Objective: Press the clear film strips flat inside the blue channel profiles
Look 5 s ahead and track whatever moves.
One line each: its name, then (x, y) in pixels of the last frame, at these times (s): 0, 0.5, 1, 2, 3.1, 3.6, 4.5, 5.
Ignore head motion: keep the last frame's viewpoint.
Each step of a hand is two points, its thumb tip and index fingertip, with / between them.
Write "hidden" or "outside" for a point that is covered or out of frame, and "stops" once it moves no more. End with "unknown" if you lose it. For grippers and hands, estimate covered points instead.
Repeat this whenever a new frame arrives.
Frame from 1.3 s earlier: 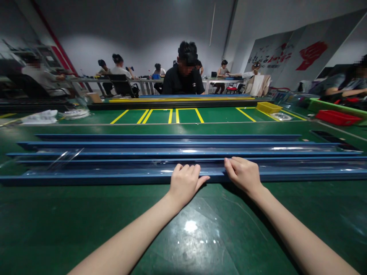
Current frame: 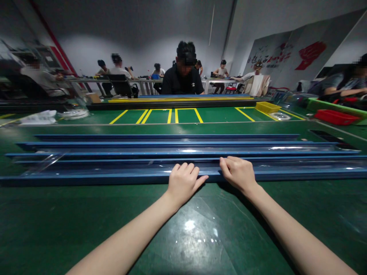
blue channel profile with clear film: (189, 172) (199, 173) (205, 172) (214, 169) (221, 168) (221, 169) (217, 170) (214, 169)
left hand: (207, 177)/(195, 177) (207, 179)/(202, 169) (209, 180)/(198, 175) (203, 175)/(199, 167) (201, 174)/(197, 170) (202, 174)/(196, 171) (187, 177)/(183, 167) (188, 177)/(181, 172)
right hand: (221, 160)/(226, 170) (237, 159)/(243, 171) (245, 158)/(252, 171) (238, 156)/(243, 167) (235, 157)/(238, 166) (220, 160)/(222, 168) stops

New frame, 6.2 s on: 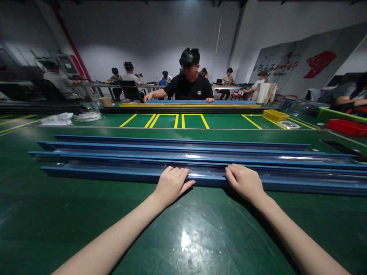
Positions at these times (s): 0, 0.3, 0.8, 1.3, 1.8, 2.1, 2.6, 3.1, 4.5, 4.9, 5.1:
blue channel profile with clear film: (221, 176) (221, 177) (222, 177) (220, 177) (216, 177) (218, 177) (229, 178) stops
right hand: (226, 169)/(230, 177) (226, 170)/(230, 178) (226, 169)/(229, 177) (227, 170)/(231, 177) (216, 167)/(220, 175) (217, 166)/(221, 175) (232, 164)/(236, 175) stops

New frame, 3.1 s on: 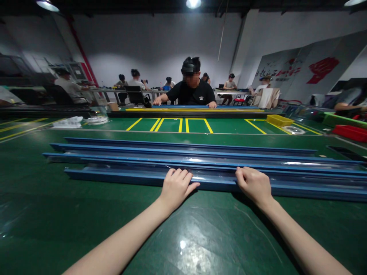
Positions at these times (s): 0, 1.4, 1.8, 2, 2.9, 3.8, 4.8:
right hand: (237, 169)/(242, 181) (236, 170)/(241, 181) (236, 170)/(241, 181) (236, 170)/(241, 181) (236, 170)/(241, 181) (236, 170)/(241, 181) (231, 175)/(235, 184)

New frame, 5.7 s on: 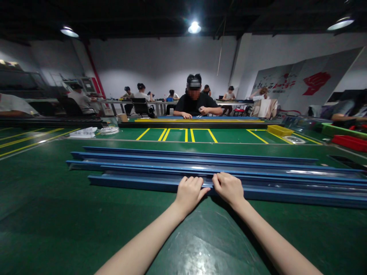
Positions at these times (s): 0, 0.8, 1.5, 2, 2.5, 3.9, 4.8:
blue channel profile with clear film: (250, 189) (251, 193) (253, 196) (245, 194) (240, 194) stops
left hand: (209, 189)/(201, 187) (211, 195)/(208, 190) (183, 198)/(177, 188) (174, 196)/(166, 188) (170, 196)/(163, 187) (168, 194)/(160, 188) (163, 194)/(154, 191)
right hand: (215, 175)/(217, 183) (219, 176)/(222, 185) (238, 183)/(244, 193) (216, 191)/(221, 196) (183, 198)/(189, 194) stops

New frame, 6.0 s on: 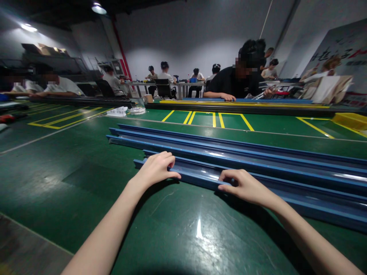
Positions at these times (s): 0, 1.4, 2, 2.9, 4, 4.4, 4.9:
blue channel profile with clear film: (300, 200) (304, 202) (299, 203) (287, 201) (252, 192) (249, 193) (252, 195)
left hand: (180, 176)/(170, 168) (181, 175)/(174, 168) (171, 175)/(167, 169) (166, 173)/(161, 168) unknown
right hand: (219, 187)/(221, 187) (220, 186)/(222, 187) (219, 186)/(222, 187) (217, 186)/(220, 187) (174, 176)/(180, 176) (167, 172)/(174, 176) (176, 177)/(183, 181)

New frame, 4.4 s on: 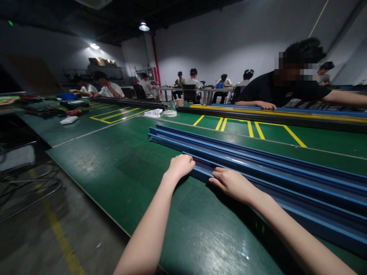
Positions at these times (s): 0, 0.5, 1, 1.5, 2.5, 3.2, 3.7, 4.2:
blue channel profile with clear film: (330, 229) (340, 234) (347, 234) outside outside outside (306, 211) (313, 206)
left hand: (192, 162)/(193, 166) (197, 165)/(198, 170) (190, 160)/(190, 165) (203, 156)/(203, 156) (362, 223)/(331, 211) (249, 179)/(244, 175) (253, 182)/(254, 173) (249, 174)/(245, 165)
right hand: (210, 179)/(215, 184) (221, 186)/(225, 192) (219, 186)/(218, 184) (340, 216)/(326, 208) outside outside outside outside/(358, 203)

